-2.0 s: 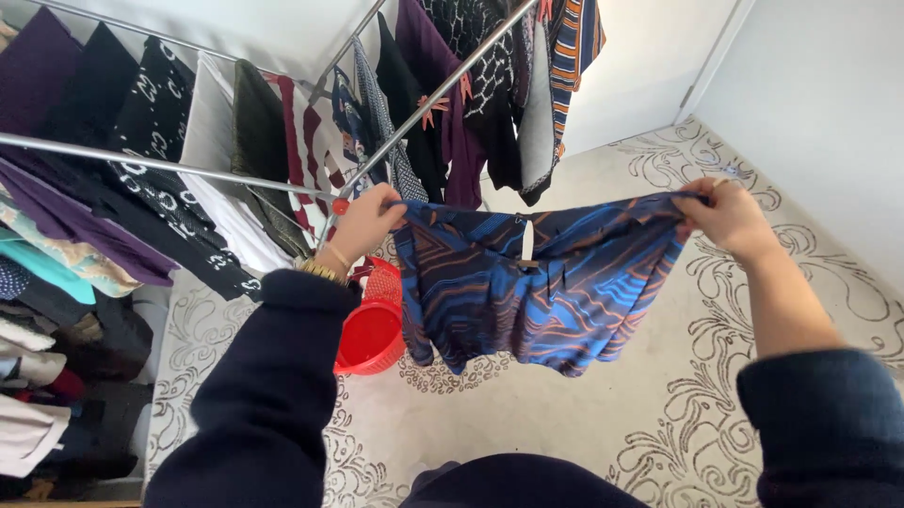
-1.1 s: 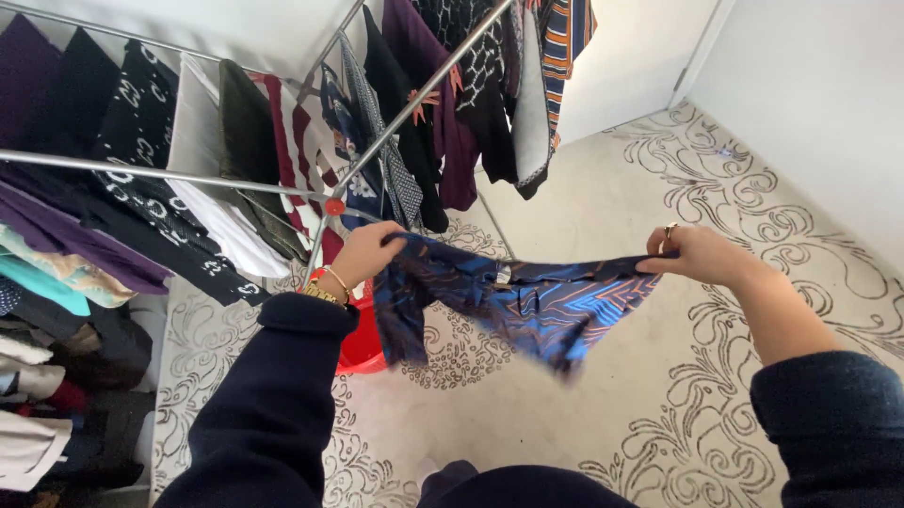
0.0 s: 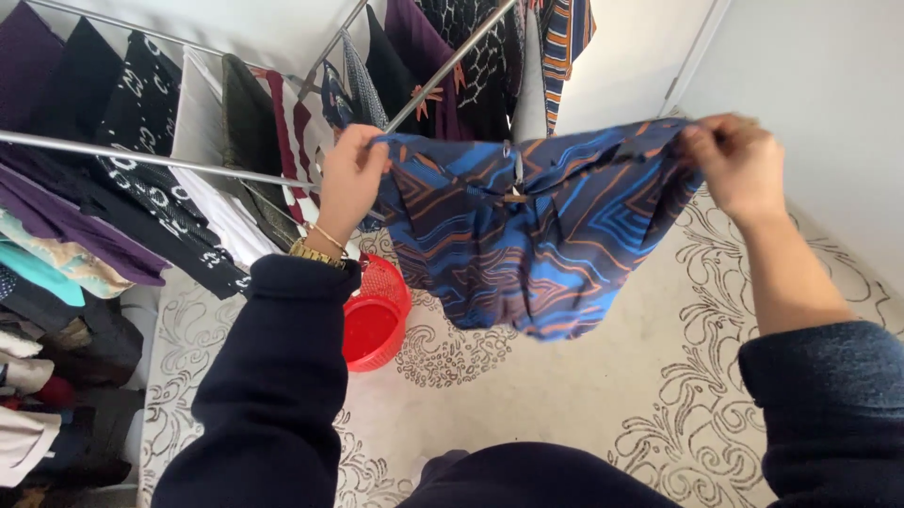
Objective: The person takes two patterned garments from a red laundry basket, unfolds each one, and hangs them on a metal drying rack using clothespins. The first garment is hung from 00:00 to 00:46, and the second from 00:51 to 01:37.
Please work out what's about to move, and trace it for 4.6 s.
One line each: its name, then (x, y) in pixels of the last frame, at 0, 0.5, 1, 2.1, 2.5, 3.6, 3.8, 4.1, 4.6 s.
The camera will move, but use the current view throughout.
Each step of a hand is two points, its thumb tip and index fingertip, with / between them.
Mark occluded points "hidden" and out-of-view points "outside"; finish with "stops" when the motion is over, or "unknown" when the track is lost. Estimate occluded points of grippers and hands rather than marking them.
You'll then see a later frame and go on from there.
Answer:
blue and orange geometric-patterned blouse: (520, 233) (522, 221) (531, 201) (567, 110) (577, 83) (557, 20) outside outside outside
left hand: (381, 143)/(387, 144) (415, 79)/(420, 85) outside unknown
right hand: (690, 131)/(686, 140) (688, 67)/(685, 80) outside (633, 139)/(662, 94) (529, 201)/(637, 117) (571, 110)/(595, 115) (571, 60)/(586, 67) outside outside

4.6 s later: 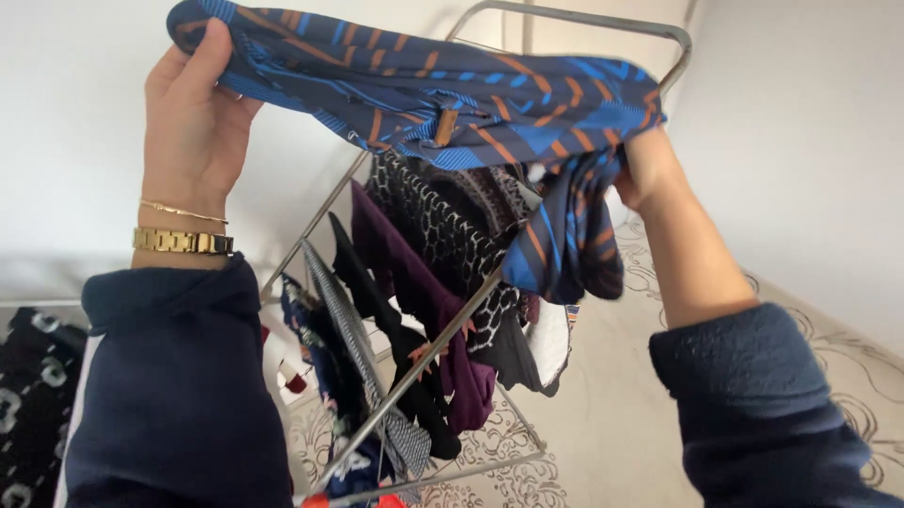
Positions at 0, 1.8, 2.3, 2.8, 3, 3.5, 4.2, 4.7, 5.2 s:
blue and orange geometric-patterned blouse: (473, 120) (526, 57) (544, 34) (555, 44) (559, 55) (576, 85) (589, 99) (588, 79) (590, 68)
left hand: (222, 29)/(246, 24) outside outside outside outside (594, 19)/(601, 14) (497, 16)/outside (469, 0)/(471, 8) outside
right hand: (591, 91)/(574, 80) (597, 73)/(628, 61) (581, 89)/(590, 93) (587, 53)/(595, 56) (596, 38)/(601, 47) (591, 36)/(599, 12) outside outside outside

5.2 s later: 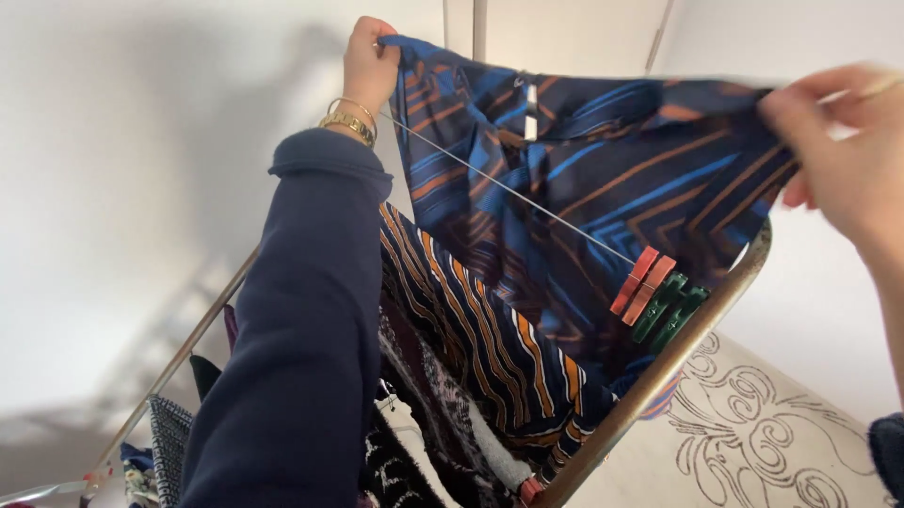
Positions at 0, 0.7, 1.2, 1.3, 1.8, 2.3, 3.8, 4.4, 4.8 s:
blue and orange geometric-patterned blouse: (572, 198) (563, 190) (569, 189) (564, 201) (572, 193) (529, 166) (440, 284) (471, 269) (512, 260)
left hand: (388, 44)/(393, 38) (355, 24)/(373, 14) (349, 31)/(360, 31) (351, 33)/(361, 31) (356, 15)/outside outside (227, 214)/(250, 210) (315, 140)/(337, 137) (429, 194)/(428, 194)
right hand: (773, 94)/(785, 102) (780, 87)/(792, 83) (804, 81)/(812, 75) (784, 108)/(788, 102) (847, 68)/(861, 61) outside (576, 413)/(585, 398) (649, 299)/(655, 293) (588, 318)/(594, 314)

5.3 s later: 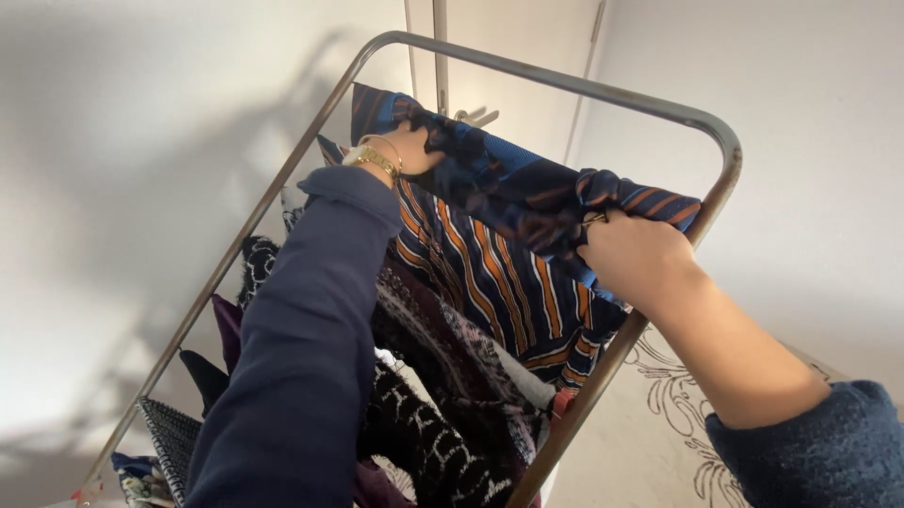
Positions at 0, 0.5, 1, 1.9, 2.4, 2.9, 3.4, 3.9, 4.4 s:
blue and orange geometric-patterned blouse: (516, 183) (513, 193) (508, 183) (503, 184) (507, 181) (501, 166) (498, 179) (477, 175) (478, 180)
left hand: (445, 153)/(429, 135) (458, 178)/(432, 182) (633, 185)/(611, 190) (670, 169)/(624, 187) (637, 97)/(647, 104) (599, 103)/(617, 109) (639, 158)/(633, 76) (584, 181)/(592, 168) (558, 214)/(550, 199)
right hand: (583, 251)/(597, 245) (636, 194)/(634, 209) (743, 203)/(723, 216) (750, 238)/(736, 247) (717, 195)/(733, 165) (738, 119)/(722, 105) (716, 125)/(699, 94) (753, 181)/(785, 134) (763, 232)/(781, 207)

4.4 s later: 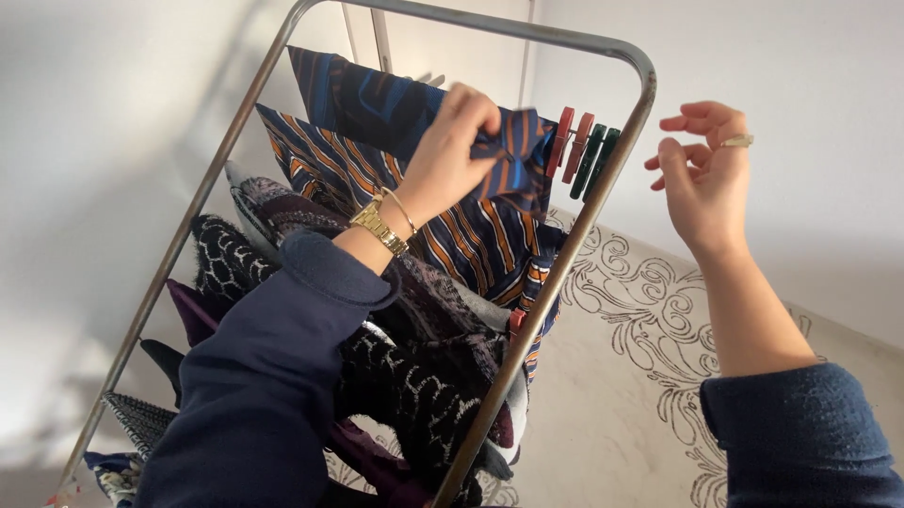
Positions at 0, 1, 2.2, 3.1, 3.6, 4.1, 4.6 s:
blue and orange geometric-patterned blouse: (417, 124) (426, 120) (447, 102) (488, 123) (489, 141) (478, 136) (468, 119)
left hand: (497, 152)/(486, 135) (516, 161)/(502, 167) (604, 79)/(601, 64) (624, 122)/(607, 207) (620, 146)/(605, 202) (625, 152)/(596, 204) (541, 165)/(542, 175)
right hand: (673, 144)/(686, 119) (573, 167)/(579, 166) (603, 74)/(583, 73) (579, 207)/(613, 173) (626, 239)/(638, 228) (649, 351)/(654, 347) (680, 199)/(674, 195)

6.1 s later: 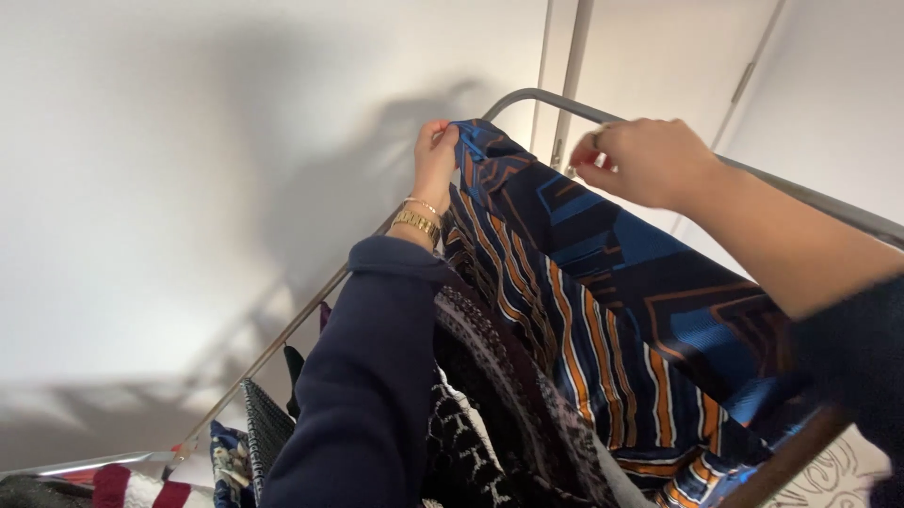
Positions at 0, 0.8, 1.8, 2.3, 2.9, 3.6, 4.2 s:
blue and orange geometric-patterned blouse: (621, 261) (539, 218) (604, 256) (656, 282) (641, 279) (631, 272) (620, 274)
left hand: (452, 127)/(451, 126) (425, 173)/(425, 175) (473, 152)/(473, 146) (502, 165)/(482, 143) (524, 192)/(513, 180) (500, 122)/(489, 140) (496, 123)/(487, 115)
right hand: (579, 174)/(589, 170) (522, 141)/(520, 135) (518, 137)/(501, 106) (660, 216)/(636, 167) (696, 300)/(692, 272) (730, 279)/(753, 286) (721, 291)/(738, 263)

